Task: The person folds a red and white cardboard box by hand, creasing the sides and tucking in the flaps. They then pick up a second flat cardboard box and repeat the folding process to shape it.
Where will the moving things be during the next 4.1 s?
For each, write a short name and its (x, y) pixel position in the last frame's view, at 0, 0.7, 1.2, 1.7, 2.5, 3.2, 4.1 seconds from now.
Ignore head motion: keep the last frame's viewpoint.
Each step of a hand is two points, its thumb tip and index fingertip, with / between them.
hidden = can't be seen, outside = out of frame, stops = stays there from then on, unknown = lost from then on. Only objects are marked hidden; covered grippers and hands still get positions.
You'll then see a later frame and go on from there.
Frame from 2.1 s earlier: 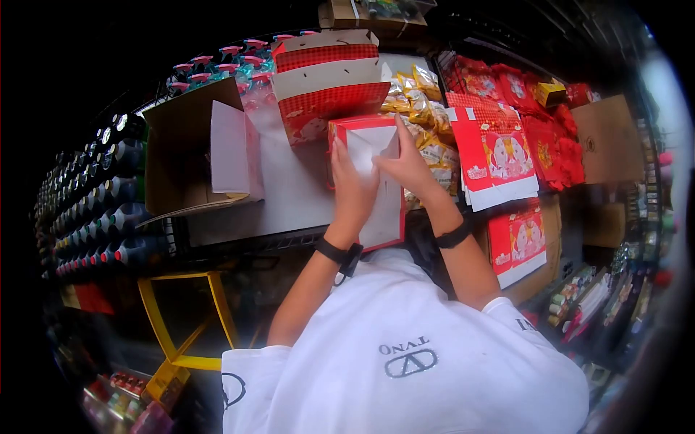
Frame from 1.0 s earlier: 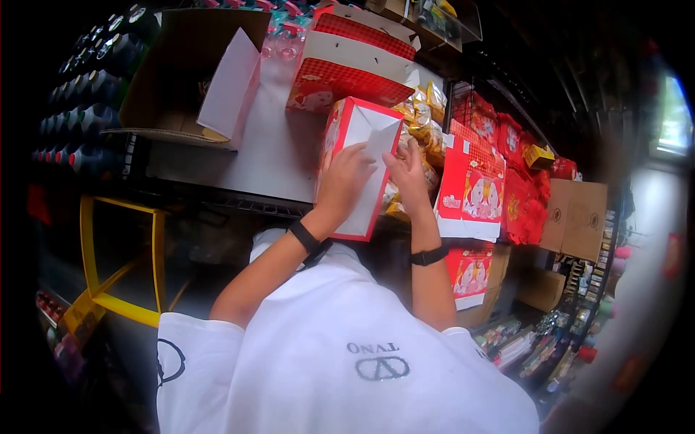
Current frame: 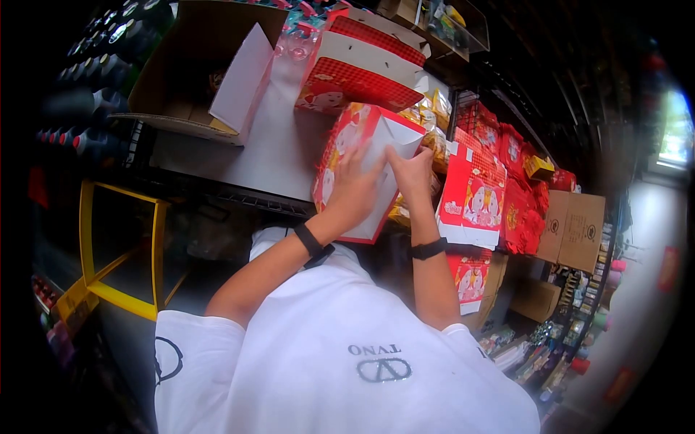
red and white gift box: (367, 171) (367, 170) (367, 168) (366, 168) (365, 166) (364, 168) (343, 146)
left hand: (371, 182)/(386, 156) (381, 173)/(356, 119) (382, 175)/(358, 119) (379, 176)/(358, 120) (377, 176)/(357, 121) (373, 175)/(353, 121) (355, 134)/(329, 106)
right hand: (386, 147)/(418, 149) (388, 153)/(415, 145) (385, 163)/(415, 141) (390, 153)/(413, 147) (397, 143)/(406, 142) (386, 142)/(402, 140) (358, 156)/(361, 146)

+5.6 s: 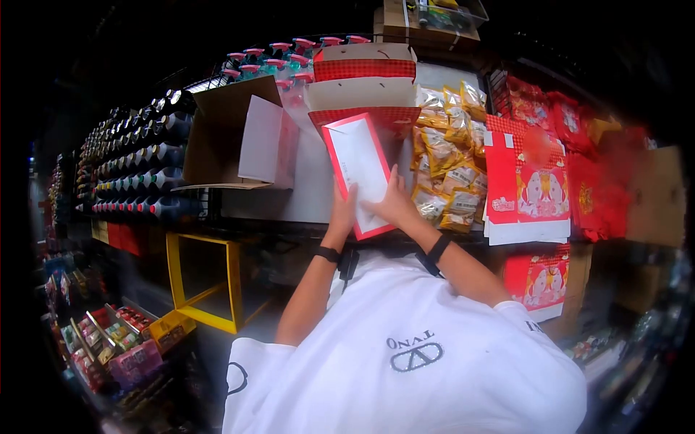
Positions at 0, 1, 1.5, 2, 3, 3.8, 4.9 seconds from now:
red and white gift box: (359, 174) (355, 176) (355, 176) (357, 175) (350, 181) stops
left hand: (356, 184)/(339, 172) (358, 214)/(354, 198) (360, 205)/(366, 203) (367, 209)/(370, 202) (359, 202)/(360, 198) (357, 201)/(362, 186) (355, 205)/(358, 191)
right hand: (365, 203)/(400, 165) (363, 197)/(377, 177) (361, 207)/(380, 175) (361, 206)/(393, 165) (355, 217)/(384, 171) (361, 214)/(367, 172) (364, 213)/(385, 166)

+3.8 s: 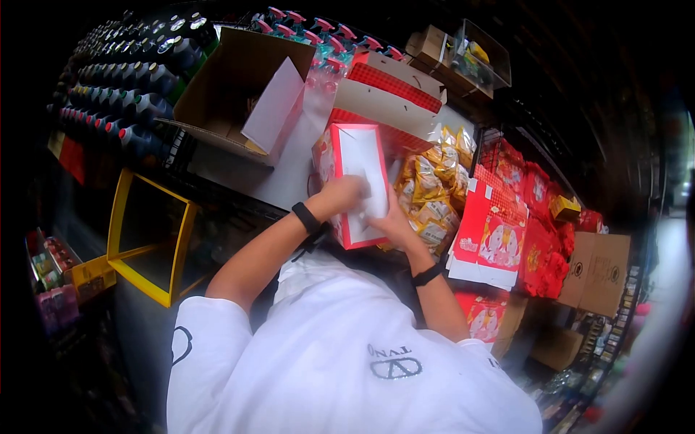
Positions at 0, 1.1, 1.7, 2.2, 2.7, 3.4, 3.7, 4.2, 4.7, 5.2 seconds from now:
left hand: (356, 203)/(364, 191) (353, 206)/(361, 194) (350, 203)/(361, 193) (359, 220)/(367, 211) (356, 218)/(366, 210) (351, 217)/(365, 208) (352, 218)/(365, 209) (350, 220)/(355, 210) (350, 220)/(357, 210) (350, 220)/(371, 192)
right hand: (365, 217)/(381, 179) (360, 216)/(392, 179) (368, 216)/(395, 179) (373, 213)/(401, 179) (374, 215)/(395, 179) (371, 215)/(392, 178) (372, 216)/(393, 177) (371, 217)/(389, 178) (368, 215)/(381, 189) (376, 207)/(377, 196)

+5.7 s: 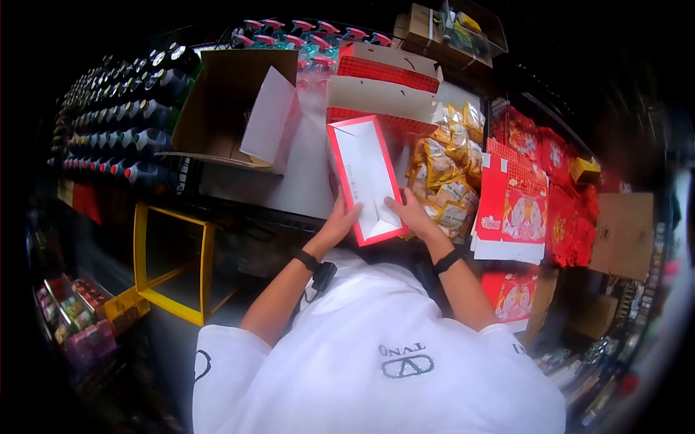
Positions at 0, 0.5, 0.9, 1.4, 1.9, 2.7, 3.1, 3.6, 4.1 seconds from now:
red and white gift box: (366, 179) (376, 177) (368, 174) (384, 167) (367, 184) (288, 178) (454, 185) (504, 187) (566, 241)
left hand: (361, 202)/(350, 183) (352, 188)/(345, 173) (337, 189)/(337, 185) (394, 223)/(357, 182) (343, 224)/(299, 182) (301, 234)/(290, 223) (332, 201)/(323, 182) (411, 193)/(421, 174) (428, 352)/(491, 171)
right hand: (384, 198)/(391, 188) (394, 203)/(388, 196) (387, 205)/(374, 207) (382, 211)/(369, 209) (418, 208)/(413, 200) (535, 289)/(534, 281) (550, 272)/(544, 261) (503, 240)/(497, 225) (518, 243)/(513, 228)

